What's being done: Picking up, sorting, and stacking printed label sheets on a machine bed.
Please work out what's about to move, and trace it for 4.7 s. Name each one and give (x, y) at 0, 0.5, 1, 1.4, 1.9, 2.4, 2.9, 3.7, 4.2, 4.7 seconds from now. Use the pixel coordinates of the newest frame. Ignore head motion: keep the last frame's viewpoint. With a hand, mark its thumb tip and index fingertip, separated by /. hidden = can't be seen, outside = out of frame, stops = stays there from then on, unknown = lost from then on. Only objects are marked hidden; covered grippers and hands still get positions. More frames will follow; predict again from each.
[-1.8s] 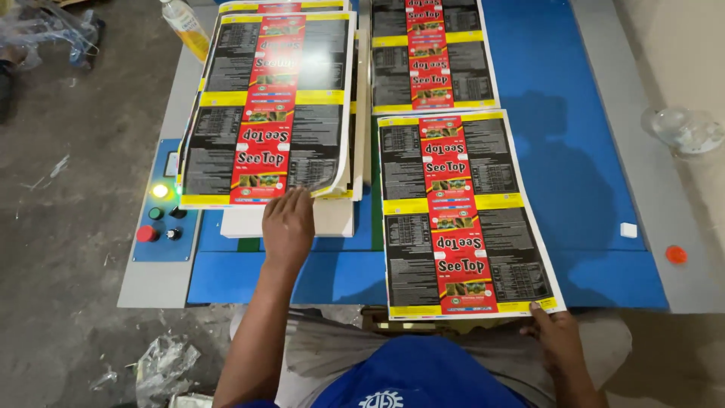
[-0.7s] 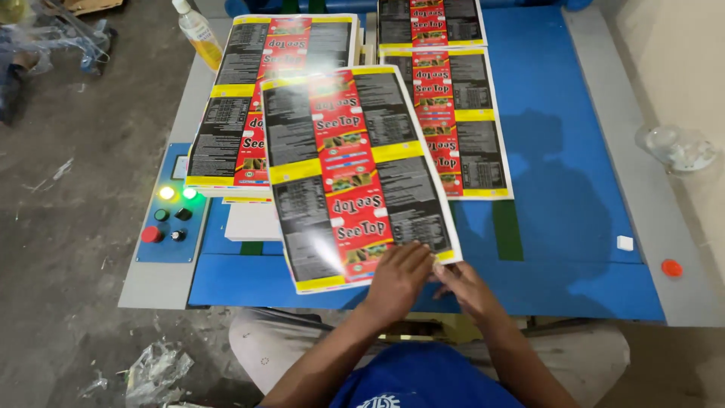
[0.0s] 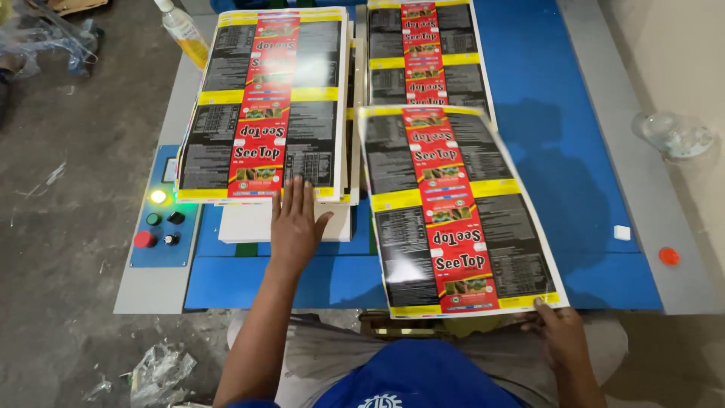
red, black and yellow label sheet: (445, 193) (435, 191) (425, 133) (408, 22) (408, 22) (408, 22) (408, 22) (408, 22) hidden hidden
red, black and yellow label sheet: (270, 96) (285, 123) (284, 133) (338, 164) (432, 180) (438, 199) (428, 141) (409, 15) stops
red, black and yellow label sheet: hidden hidden hidden (261, 85) (261, 85) (273, 112) (279, 126) (398, 178) (448, 209) (426, 166)
red, black and yellow label sheet: hidden hidden hidden hidden hidden hidden hidden (264, 88) (270, 108) (280, 133)
left hand: (328, 212)/(307, 184) (334, 221)/(334, 209) (349, 232)/(347, 220) (429, 272)/(430, 250) (319, 192)/(303, 167) (313, 208)/(312, 196) (335, 222)/(333, 209) (351, 207)/(343, 190) (302, 207)/(301, 193) (333, 225)/(333, 214)
right hand: (538, 301)/(532, 295) (513, 288)/(509, 287) (497, 224)/(492, 217) (440, 260)/(432, 253) (529, 281)/(525, 276) (520, 298)/(514, 294) (502, 228)/(495, 225) (502, 267)/(499, 262) (538, 305)/(535, 299) (498, 242)/(495, 244)

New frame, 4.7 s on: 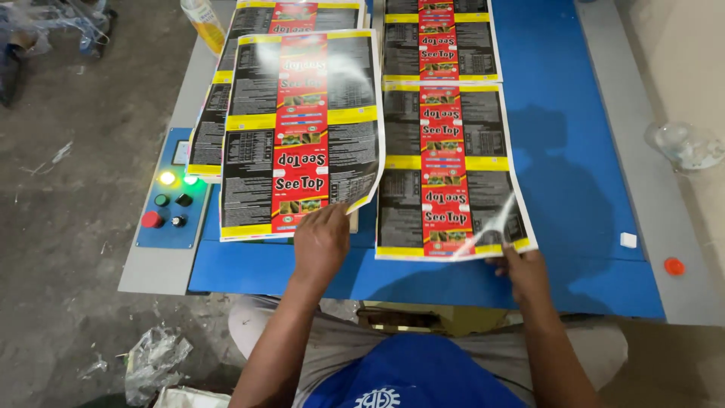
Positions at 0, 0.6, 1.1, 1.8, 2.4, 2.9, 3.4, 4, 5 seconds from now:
red, black and yellow label sheet: (443, 162) (447, 96) (447, 96) (447, 96) (447, 96) (447, 96) hidden hidden hidden
red, black and yellow label sheet: (301, 119) (351, 152) (425, 174) (448, 196) (445, 109) stops
red, black and yellow label sheet: hidden (281, 69) (281, 69) (298, 106) (299, 116) (380, 147) (451, 194) (444, 178) (437, 18)
red, black and yellow label sheet: hidden hidden hidden hidden hidden (282, 73) (282, 73) (300, 118) (375, 166)
left hand: (343, 217)/(344, 206) (422, 257)/(425, 239) (346, 190)/(339, 176) (333, 208)/(333, 196) (347, 215)/(346, 199) (427, 258)/(430, 234) (342, 189)/(315, 155) (346, 224)/(345, 207) (411, 243)/(406, 221)
right hand: (505, 244)/(501, 246) (448, 267)/(440, 251) (513, 278)/(507, 276) (518, 308)/(513, 306) (501, 234)/(501, 223) (470, 249)/(468, 244) (529, 299)/(528, 292) (515, 270)/(514, 273) (479, 262)/(469, 259)

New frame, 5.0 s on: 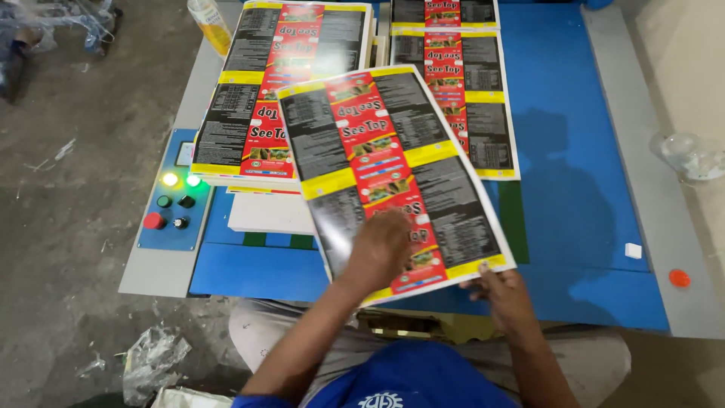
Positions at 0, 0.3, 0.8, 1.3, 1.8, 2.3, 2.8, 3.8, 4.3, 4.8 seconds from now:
red, black and yellow label sheet: (379, 170) (436, 188) (460, 209) (445, 153) (450, 99) (450, 99) (450, 99) (450, 99) (450, 99) hidden
red, black and yellow label sheet: (285, 77) (285, 77) (296, 109) (301, 125) (356, 157) (426, 190) (459, 210) (442, 88) stops
red, black and yellow label sheet: hidden hidden hidden hidden (284, 74) (284, 74) (293, 104) (313, 130) (375, 164) (458, 188)
left hand: (414, 248)/(409, 225) (337, 180)/(324, 157) (326, 207)/(327, 194) (341, 224)/(339, 206) (421, 264)/(429, 241) (344, 192)/(340, 170) (326, 204)/(325, 194) (371, 241)/(373, 224) (423, 267)/(423, 240) (344, 196)/(316, 165)
right hand: (481, 267)/(471, 264) (522, 296)/(516, 293) (533, 317)/(527, 311) (504, 233)/(499, 235) (446, 270)/(436, 258) (515, 292)/(508, 292) (533, 318)/(527, 313) (473, 248)/(472, 236) (474, 263)/(468, 260) (540, 297)/(540, 285)

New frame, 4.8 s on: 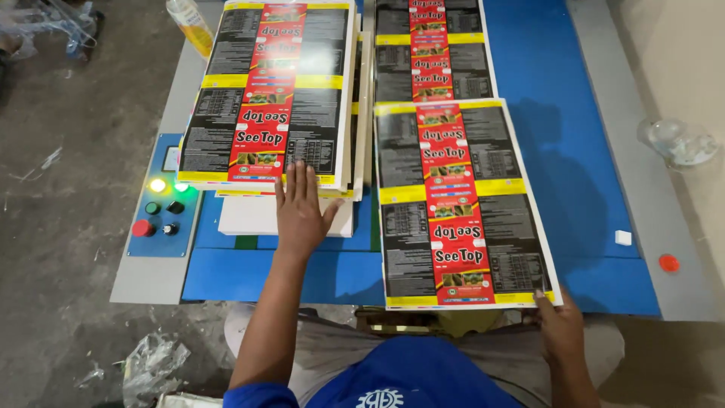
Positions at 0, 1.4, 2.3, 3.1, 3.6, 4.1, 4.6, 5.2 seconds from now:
red, black and yellow label sheet: (450, 190) (416, 11) (416, 11) (416, 11) (416, 11) hidden hidden hidden
red, black and yellow label sheet: (272, 82) (326, 160) (442, 203) (430, 10) stops
red, black and yellow label sheet: hidden (258, 70) (274, 89) (265, 97) (349, 160) (460, 198) (435, 149) outside
red, black and yellow label sheet: hidden hidden hidden hidden (265, 81) (265, 81) (274, 95) (307, 131)
left hand: (336, 200)/(307, 169) (428, 277)/(428, 258) (323, 193)/(318, 180) (313, 190)/(316, 181) (427, 275)/(431, 250) (337, 197)/(314, 166) (322, 198)/(318, 185) (383, 236)/(385, 218)
right hand: (536, 292)/(535, 280) (440, 260)/(430, 259) (534, 297)/(529, 294) (494, 201)/(499, 192) (442, 243)/(436, 233) (533, 291)/(529, 278) (504, 214)/(504, 212) (456, 252)/(450, 239)

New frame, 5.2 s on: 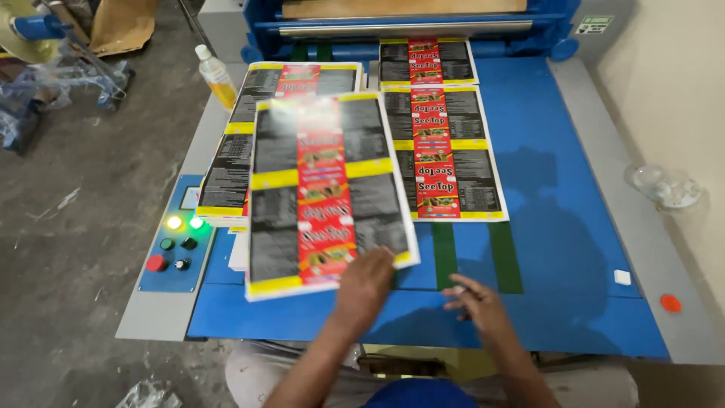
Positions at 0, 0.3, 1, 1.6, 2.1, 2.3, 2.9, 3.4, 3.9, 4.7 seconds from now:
red, black and yellow label sheet: (322, 173) (359, 196) (448, 234) (434, 172) (422, 84) (422, 84) (422, 84) (422, 84) (422, 84) hidden
red, black and yellow label sheet: (278, 91) (278, 91) (301, 136) (291, 140) (332, 192) (379, 196) (440, 233) (436, 189) (434, 106) (434, 106)
red, black and yellow label sheet: hidden hidden hidden hidden (277, 126) (277, 126) (291, 139) (290, 143) (356, 191) (464, 256)
left hand: (387, 272)/(390, 254) (426, 302)/(426, 277) (323, 227)/(321, 220) (319, 226)/(319, 220) (432, 307)/(434, 284) (375, 251)/(375, 239) (322, 227)/(318, 217) (315, 225)/(314, 219) (420, 298)/(421, 279) (313, 222)/(310, 214)
right hand: (458, 290)/(452, 278) (458, 286)/(452, 280) (541, 335)/(539, 331) (510, 261)/(512, 255) (449, 283)/(442, 277) (499, 289)/(499, 277) (538, 333)/(538, 314) (514, 262)/(512, 252) (439, 294)/(430, 285) (553, 363)/(550, 356)

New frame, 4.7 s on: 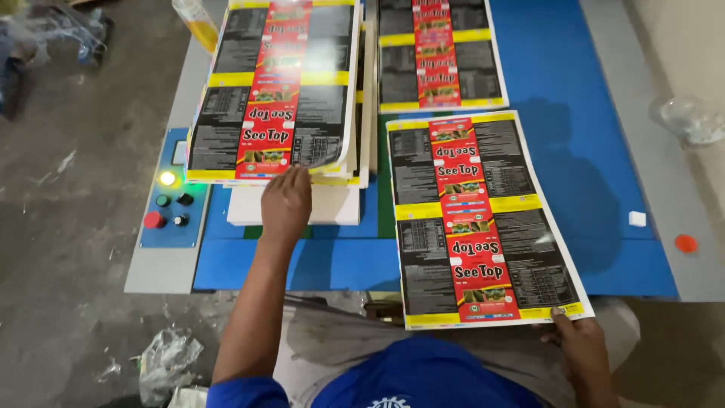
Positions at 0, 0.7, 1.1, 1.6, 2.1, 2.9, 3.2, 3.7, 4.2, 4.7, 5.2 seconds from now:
red, black and yellow label sheet: (467, 207) (435, 140) outside outside outside outside outside outside hidden hidden hidden
red, black and yellow label sheet: (276, 78) (287, 123) (316, 151) hidden hidden (450, 122) (447, 30) stops
red, black and yellow label sheet: hidden hidden (253, 70) (253, 70) (264, 85) (296, 121) (328, 147) (437, 162) (455, 193) (441, 128) (455, 94)
red, black and yellow label sheet: hidden hidden hidden hidden hidden hidden (262, 60) (262, 60) (281, 95) (299, 136) (375, 142)
left hand: (308, 177)/(304, 169) (331, 214)/(327, 208) (432, 267)/(431, 251) (356, 190)/(344, 169) (315, 183)/(313, 170) (333, 220)/(330, 210) (392, 253)/(395, 237) (337, 171)/(328, 148) (308, 183)/(308, 170) (340, 225)/(339, 212) (440, 262)/(439, 238)
right hand: (553, 310)/(551, 303) (503, 213)/(498, 211) (456, 254)/(448, 244) unknown

